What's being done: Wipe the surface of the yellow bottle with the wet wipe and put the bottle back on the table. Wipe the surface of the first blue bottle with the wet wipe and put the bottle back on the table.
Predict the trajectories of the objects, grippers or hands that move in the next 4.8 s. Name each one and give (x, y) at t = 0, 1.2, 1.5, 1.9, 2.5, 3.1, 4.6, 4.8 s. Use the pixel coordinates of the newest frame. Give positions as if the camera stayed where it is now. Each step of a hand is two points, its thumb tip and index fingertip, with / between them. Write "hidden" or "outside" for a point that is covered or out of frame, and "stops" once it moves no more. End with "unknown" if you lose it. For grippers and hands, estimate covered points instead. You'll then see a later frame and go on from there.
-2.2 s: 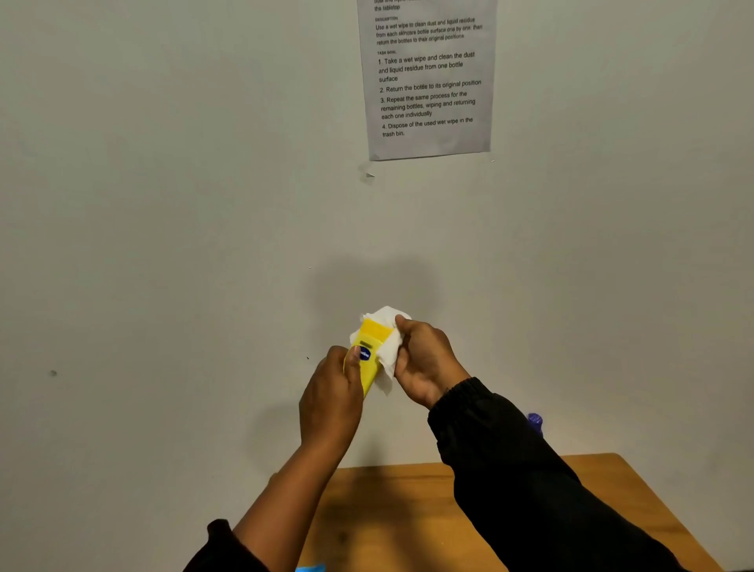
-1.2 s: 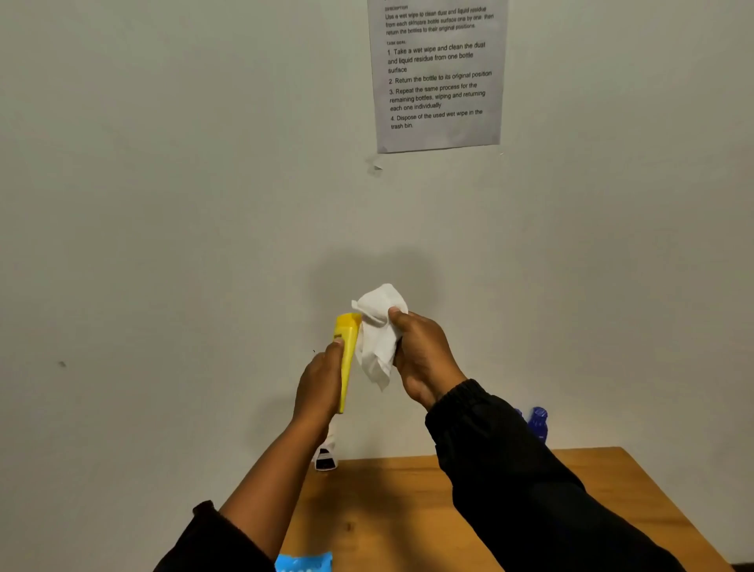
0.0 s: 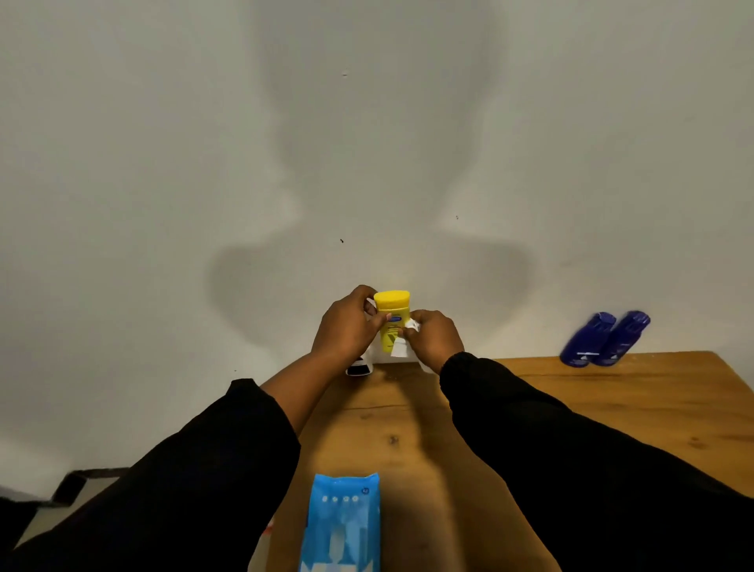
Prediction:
yellow lotion bottle: (394, 321) (381, 344) (381, 345) (385, 347) stops
white wet wipe: (404, 343) (391, 357) (391, 358) (392, 359) (393, 360) (397, 367) (597, 385) (605, 376)
left hand: (390, 308)/(377, 294) (371, 322)/(367, 325) (368, 325)/(364, 322) (358, 340)/(359, 330) (361, 345)/(354, 329) (377, 375)/(372, 366) (576, 352)/(578, 320) (592, 351)/(599, 314)
right hand: (400, 326)/(406, 318) (394, 344)/(396, 346) (394, 346)/(399, 347) (394, 347)/(401, 347) (393, 345)/(402, 344) (398, 353)/(406, 353) (605, 366)/(600, 370) (609, 366)/(611, 367)

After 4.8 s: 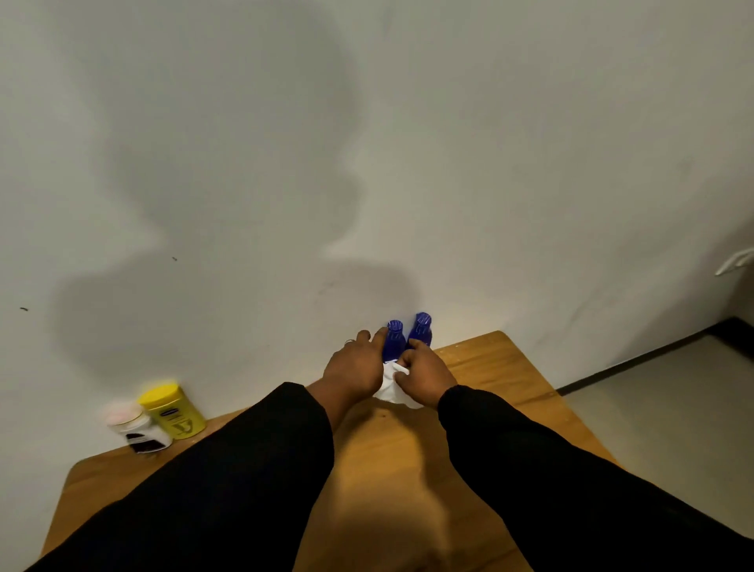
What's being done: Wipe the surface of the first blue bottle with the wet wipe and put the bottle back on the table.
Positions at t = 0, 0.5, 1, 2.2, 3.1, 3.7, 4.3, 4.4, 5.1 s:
white wet wipe: (394, 384) (391, 381) (378, 385) (188, 389) outside outside (12, 207) outside outside
blue lotion bottle: (394, 342) (391, 340) (377, 344) (143, 388) (94, 349) (96, 311) (27, 286) (7, 285) (2, 221)
left hand: (379, 362)/(383, 325) (386, 343)/(382, 333) (379, 343)/(373, 338) (119, 403)/(109, 344) (51, 307)/(51, 254) (62, 348)/(51, 258) outside outside outside
right hand: (395, 373)/(397, 374) (387, 365)/(393, 365) (383, 367)/(386, 368) (192, 351)/(202, 358) outside (21, 232)/(75, 267) outside outside outside

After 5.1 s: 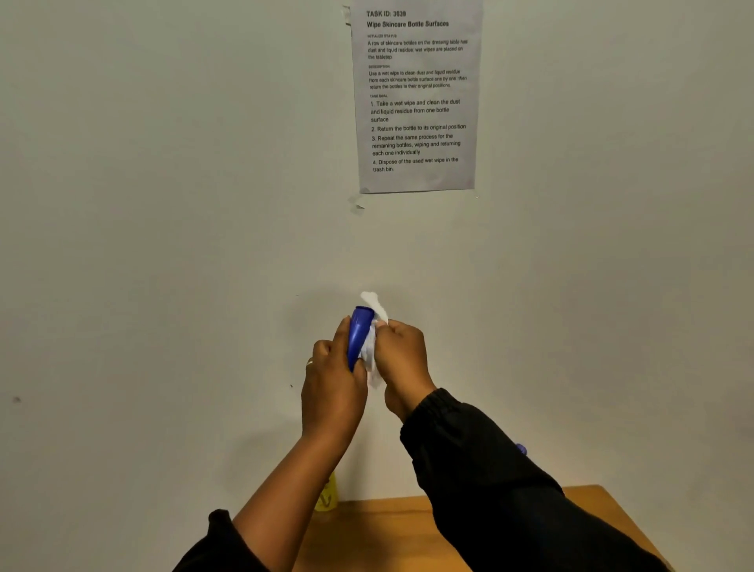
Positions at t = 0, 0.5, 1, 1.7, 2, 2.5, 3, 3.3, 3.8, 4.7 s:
white wet wipe: (373, 334) (387, 332) (401, 380) (393, 357) (394, 354) (394, 335) (386, 331) (382, 358) (381, 364) (381, 339)
blue lotion bottle: (358, 346) (365, 360) (363, 377) (363, 382) (365, 380) (365, 364) (366, 368) (360, 385) (364, 395) (358, 345)
left hand: (359, 354)/(340, 314) (369, 368)/(359, 333) (364, 383)/(374, 351) (367, 385)/(377, 357) (370, 383)/(380, 353) (376, 364)/(369, 341) (378, 373)/(371, 344) (372, 376)/(368, 356) (377, 374)/(376, 365) (369, 364)/(360, 327)
right hand: (378, 328)/(363, 331) (393, 321)/(384, 307) (389, 363)/(379, 361) (388, 340)/(388, 347) (393, 334)/(390, 338) (393, 319)/(382, 307) (387, 327)/(381, 333) (394, 366)/(372, 335) (383, 368)/(371, 333) (401, 317)/(375, 317)

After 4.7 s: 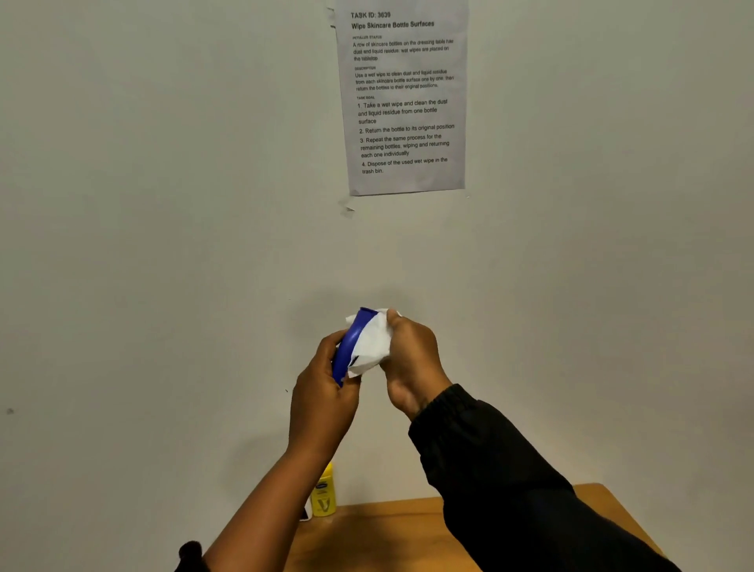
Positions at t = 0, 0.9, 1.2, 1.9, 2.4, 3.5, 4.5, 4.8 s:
white wet wipe: (371, 342) (376, 338) (373, 327) (392, 345) (383, 339) (424, 387) (502, 458) (500, 481)
blue lotion bottle: (349, 349) (358, 367) (359, 369) (369, 371) (365, 364) (382, 384) (478, 427) (485, 453)
left hand: (360, 367)/(350, 331) (368, 381)/(355, 348) (369, 384)/(349, 346) (383, 390)/(362, 343) (365, 374)/(363, 335) (400, 378)/(386, 372) (475, 435)/(463, 420) (478, 460)/(472, 449)
right hand: (392, 319)/(366, 320) (380, 314)/(355, 326) (369, 321)/(366, 345) (397, 321)/(366, 330) (391, 331)/(367, 341) (432, 363)/(418, 353) (489, 417)/(484, 440) (485, 436)/(481, 465)

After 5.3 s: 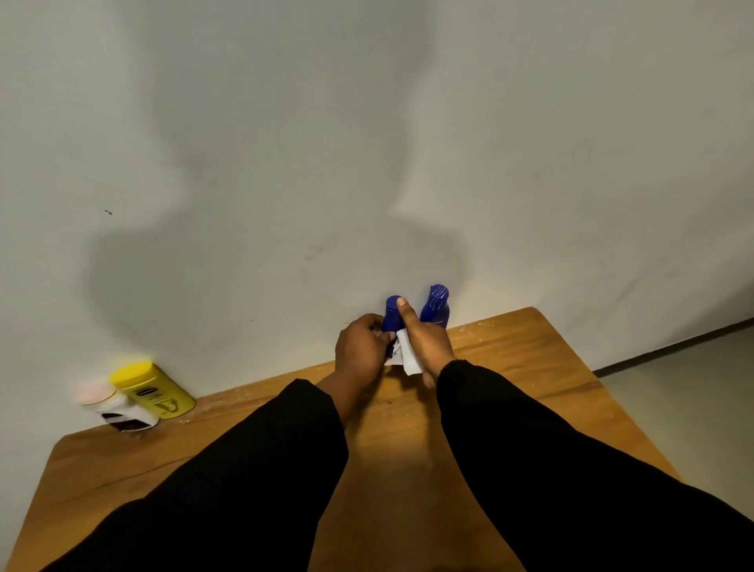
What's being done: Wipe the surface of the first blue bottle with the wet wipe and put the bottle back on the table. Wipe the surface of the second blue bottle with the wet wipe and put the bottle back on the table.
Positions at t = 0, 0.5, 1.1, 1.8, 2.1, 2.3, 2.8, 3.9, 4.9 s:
white wet wipe: (405, 353) (405, 353) (411, 357) (442, 347) (449, 349) (459, 374) (323, 453) outside hidden
blue lotion bottle: (435, 309) (435, 309) (435, 309) (429, 314) (435, 316) (438, 340) (239, 401) hidden hidden
left hand: (390, 331)/(386, 322) (384, 325)/(378, 324) (392, 327)/(377, 328) (379, 342)/(370, 340) (393, 356)/(383, 349) (416, 387)/(400, 353) (298, 405)/(301, 387) unknown
right hand: (397, 300)/(394, 332) (399, 297)/(394, 334) (415, 301)/(408, 338) (420, 301)/(439, 299) (434, 300)/(447, 303) (439, 323)/(456, 324) (247, 386)/(279, 371) unknown

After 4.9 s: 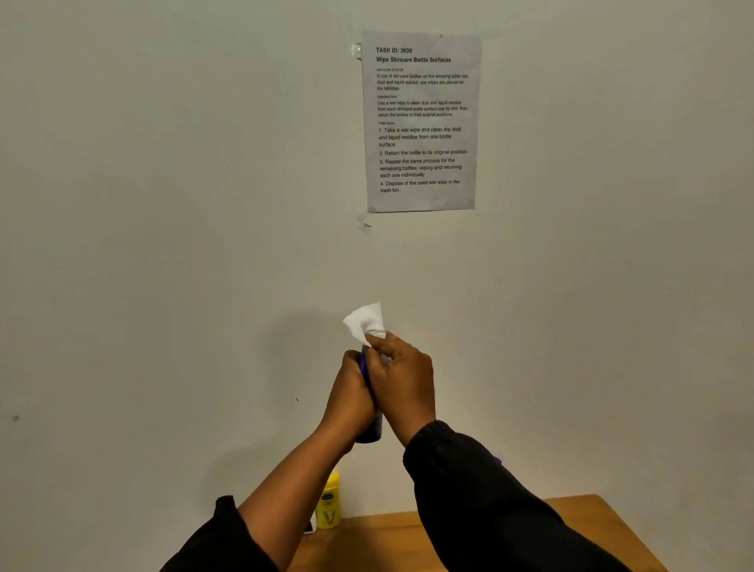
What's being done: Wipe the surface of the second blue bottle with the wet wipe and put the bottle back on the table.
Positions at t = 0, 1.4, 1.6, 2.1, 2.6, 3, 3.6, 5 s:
white wet wipe: (366, 323) (386, 335) (385, 334) (403, 355) (397, 349) (396, 331) (432, 349) (444, 348)
blue lotion bottle: (368, 394) (379, 374) (372, 374) (380, 359) (384, 351) (392, 354) (383, 378) (388, 368)
left hand: (372, 356)/(378, 367) (391, 383)/(384, 372) (385, 382)/(377, 371) (393, 370)/(382, 357) (395, 369)/(370, 340) (398, 376)/(388, 350) (377, 395)/(381, 368) (369, 380)/(379, 361)
right hand: (369, 345)/(364, 333) (401, 342)/(383, 351) (397, 348)/(382, 349) (412, 347)/(397, 348) (413, 313)/(372, 337) (452, 304)/(397, 321) (436, 333)/(427, 327) (445, 332)/(439, 326)

